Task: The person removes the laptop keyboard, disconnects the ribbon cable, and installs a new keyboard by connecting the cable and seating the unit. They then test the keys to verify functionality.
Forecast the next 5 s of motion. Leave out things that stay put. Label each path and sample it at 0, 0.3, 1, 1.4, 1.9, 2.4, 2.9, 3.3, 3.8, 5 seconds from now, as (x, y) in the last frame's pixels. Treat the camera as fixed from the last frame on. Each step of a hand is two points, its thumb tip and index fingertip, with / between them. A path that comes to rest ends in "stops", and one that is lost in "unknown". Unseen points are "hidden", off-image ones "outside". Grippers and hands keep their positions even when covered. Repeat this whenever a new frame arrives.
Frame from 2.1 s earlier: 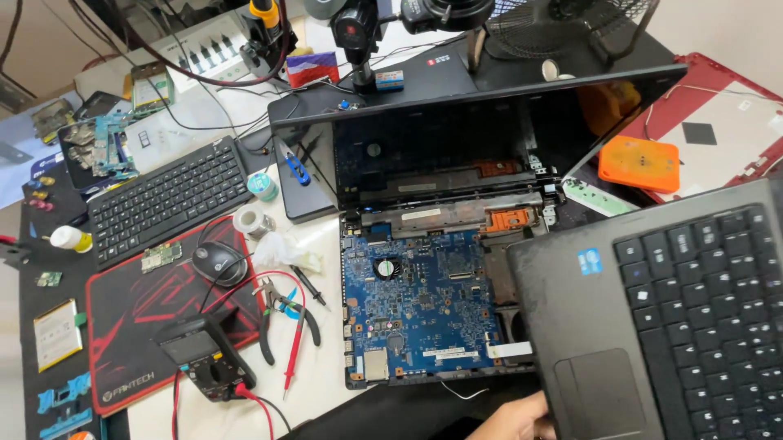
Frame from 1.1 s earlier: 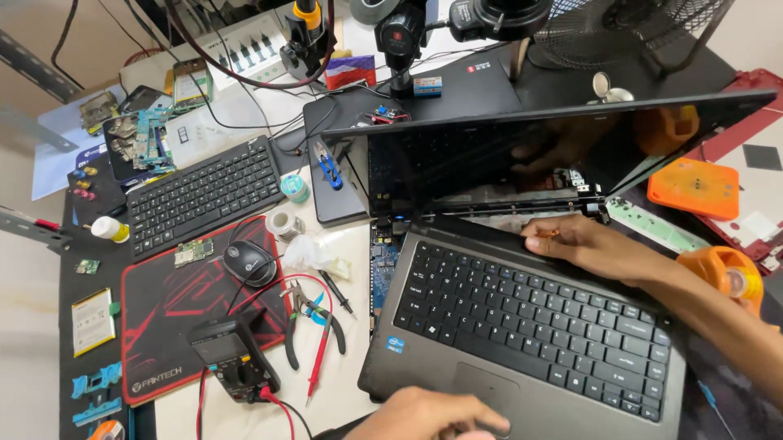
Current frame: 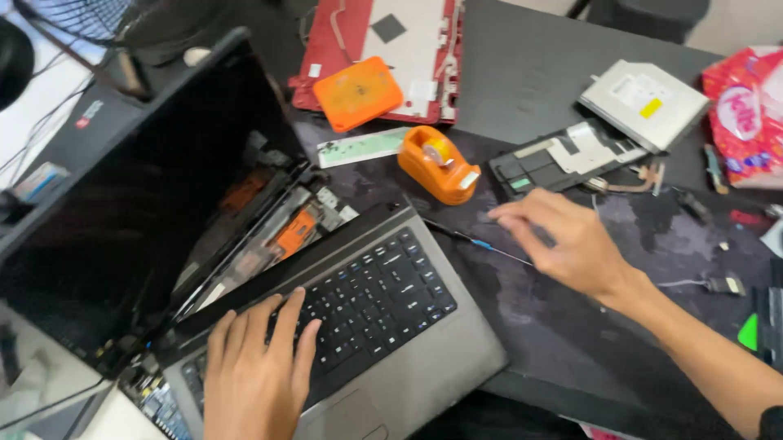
gray laptop palmrest cover with touchpad: (349, 342) (353, 331) (325, 367) stops
black laptop keyboard with silver back: (336, 320) (330, 316) hidden hidden (330, 346) (330, 346) (330, 346) (330, 346) (343, 344) (323, 343)
metal spudger: hidden outside outside outside outside (632, 139) (441, 203) (415, 186) (402, 189) (370, 205)
left hand: (312, 328)/(295, 290) (421, 278)/(418, 239) (679, 267)/(682, 246) (707, 272)/(692, 251) (669, 275)/(677, 248) (405, 285)/(390, 250) (353, 299)/(322, 273) (341, 297)/(319, 285) (333, 295)/(302, 307) (318, 298)/(289, 318)
right hand: (503, 232)/(498, 220) (657, 226)/(656, 220) outside outside outside (644, 125)/(635, 116) (378, 227)/(366, 230) (375, 232)/(365, 226) (377, 232)/(369, 226) (360, 318)/(347, 282)

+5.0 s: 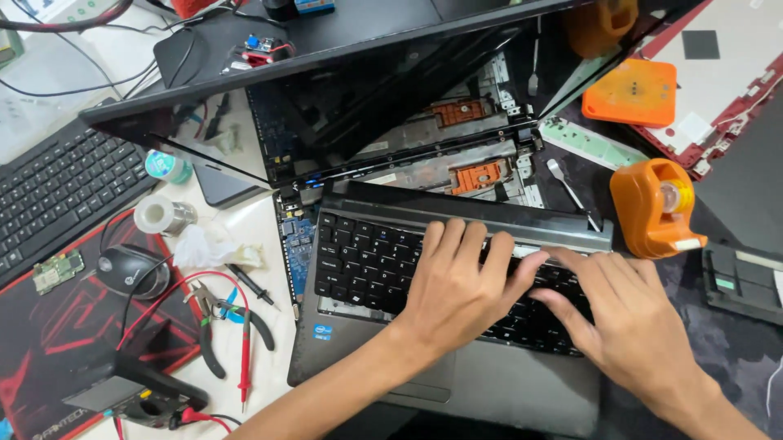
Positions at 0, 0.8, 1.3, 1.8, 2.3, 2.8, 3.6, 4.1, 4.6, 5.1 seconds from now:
gray laptop palmrest cover with touchpad: (453, 306) (453, 306) (453, 306) (446, 293) (473, 296) (462, 292) (428, 264) (413, 271) (419, 260) (407, 251)
black laptop keyboard with silver back: (453, 284) (592, 300) hidden hidden hidden hidden hidden hidden hidden hidden
left hand: (540, 259)/(497, 256) (556, 256)/(568, 229) (415, 229)/(439, 206) (292, 279)/(281, 251) (286, 315)/(265, 272) (265, 326)/(244, 279) (266, 291)/(241, 251) (289, 297)/(255, 249) (432, 359)/(414, 311) (456, 360)/(453, 315)
right hand: (544, 300)/(557, 259) (621, 404)/(710, 280) unknown

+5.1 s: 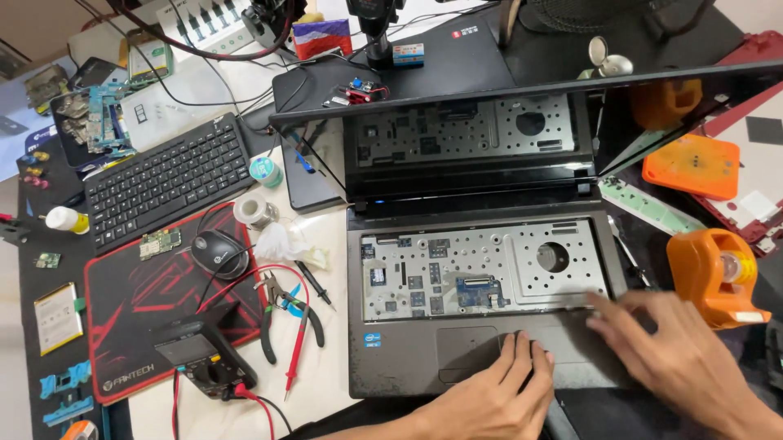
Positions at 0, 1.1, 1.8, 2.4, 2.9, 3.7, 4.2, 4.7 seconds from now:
black and blue screwdriver: (704, 380) (704, 380) (704, 380) (704, 380) (704, 380) (704, 380) (704, 380) (680, 323)
left hand: (536, 402)/(540, 356) (393, 410)/(403, 373) (375, 362)/(361, 328) (366, 297)/(352, 265) (376, 295)/(356, 264) (463, 280)/(441, 235) (572, 298)/(552, 224) (581, 290)/(566, 226)
right hand: (599, 331)/(597, 289) (475, 398)/(444, 369) (373, 323)/(363, 266) (359, 266)/(346, 227) (397, 270)/(392, 216) (540, 263)/(550, 200) (648, 246)/(628, 234) (692, 334)/(715, 309)

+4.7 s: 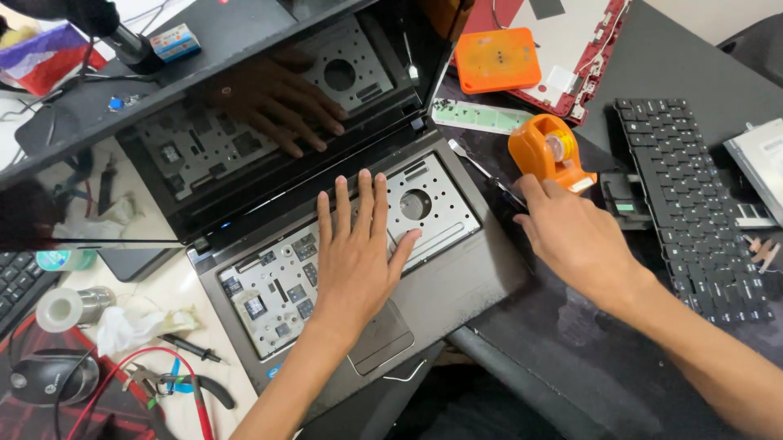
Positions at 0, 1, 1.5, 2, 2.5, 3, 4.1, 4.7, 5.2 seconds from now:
black and blue screwdriver: (520, 208) (515, 201) (521, 188) (384, 195) (385, 227) (392, 252) (384, 192) (434, 205) (437, 208)
small dark clump of screws: hidden hidden hidden (260, 250) (272, 275) (302, 290) hidden (300, 232) (300, 232)
left hand: (416, 230)/(375, 176) (481, 192)/(487, 182) (344, 235)/(352, 211) (252, 264)/(259, 236) (261, 288)/(268, 260) (276, 311)/(280, 276) (271, 274)/(268, 273) (267, 284)/(269, 270) (254, 284)/(257, 272)
right hand: (519, 221)/(528, 190) (517, 217)/(529, 197) (502, 205)/(520, 187) (338, 220)/(334, 187) (329, 260)/(329, 245) (338, 289)/(327, 268) (350, 216)/(363, 187) (440, 208)/(434, 196) (451, 208)/(444, 184)

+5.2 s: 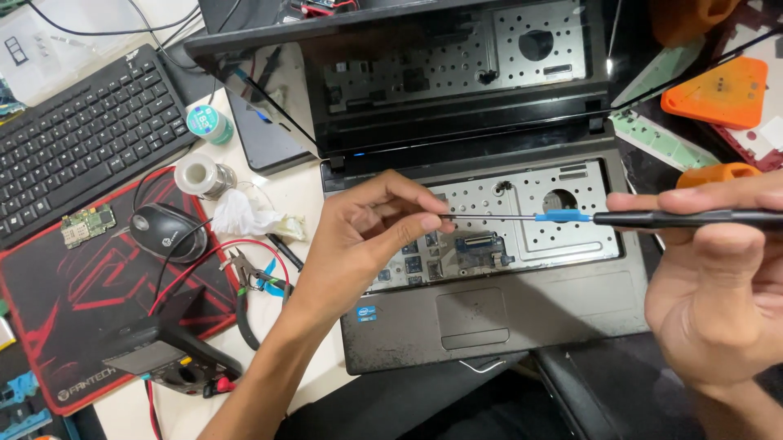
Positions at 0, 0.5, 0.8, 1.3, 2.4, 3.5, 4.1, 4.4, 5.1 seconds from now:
black and blue screwdriver: (630, 219) (627, 226) (628, 215) (620, 218) (526, 265) (507, 276) (532, 269) (523, 292) (728, 263)
left hand: (431, 221)/(436, 210) (430, 226)/(437, 217) (428, 226)/(437, 216) (429, 225)/(438, 220) (451, 228)/(464, 201) (509, 328)/(502, 263) (412, 198)/(429, 186) (357, 173)/(376, 155) (481, 256)/(489, 215)
right hand: (732, 231)/(725, 202) (717, 235)/(724, 219) (711, 221)/(722, 214) (710, 213)/(715, 206) (532, 283)/(549, 256) (517, 308)/(542, 290) (535, 286)/(544, 275) (512, 303)/(535, 296) (731, 214)/(726, 175)

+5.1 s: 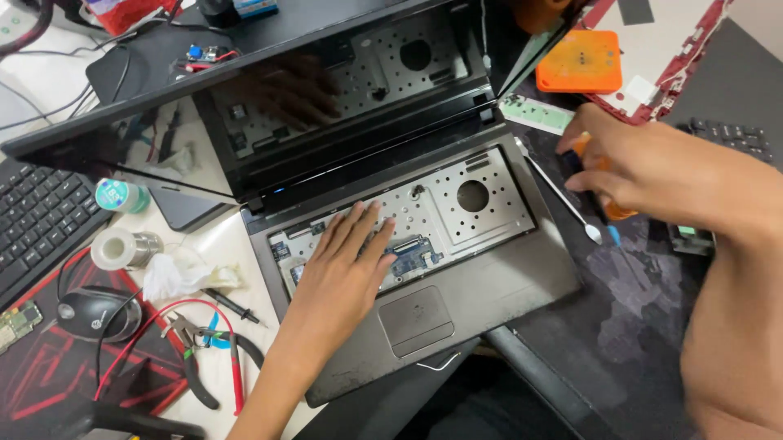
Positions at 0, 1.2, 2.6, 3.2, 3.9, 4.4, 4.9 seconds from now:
black laptop keyboard with silver back: (732, 147) (732, 147) (773, 239) (648, 259) (425, 294) (416, 312) (453, 288)
black and blue screwdriver: (602, 214) (588, 246) stops
left hand: (394, 263)/(392, 223) (584, 258)/(620, 232) (548, 256)/(587, 233) (529, 263)/(529, 242) (344, 315)/(349, 304) outside/(331, 369) (499, 315)/(503, 283)
right hand: (587, 173)/(575, 140) (616, 301)/(626, 297) (720, 270)/outside unknown

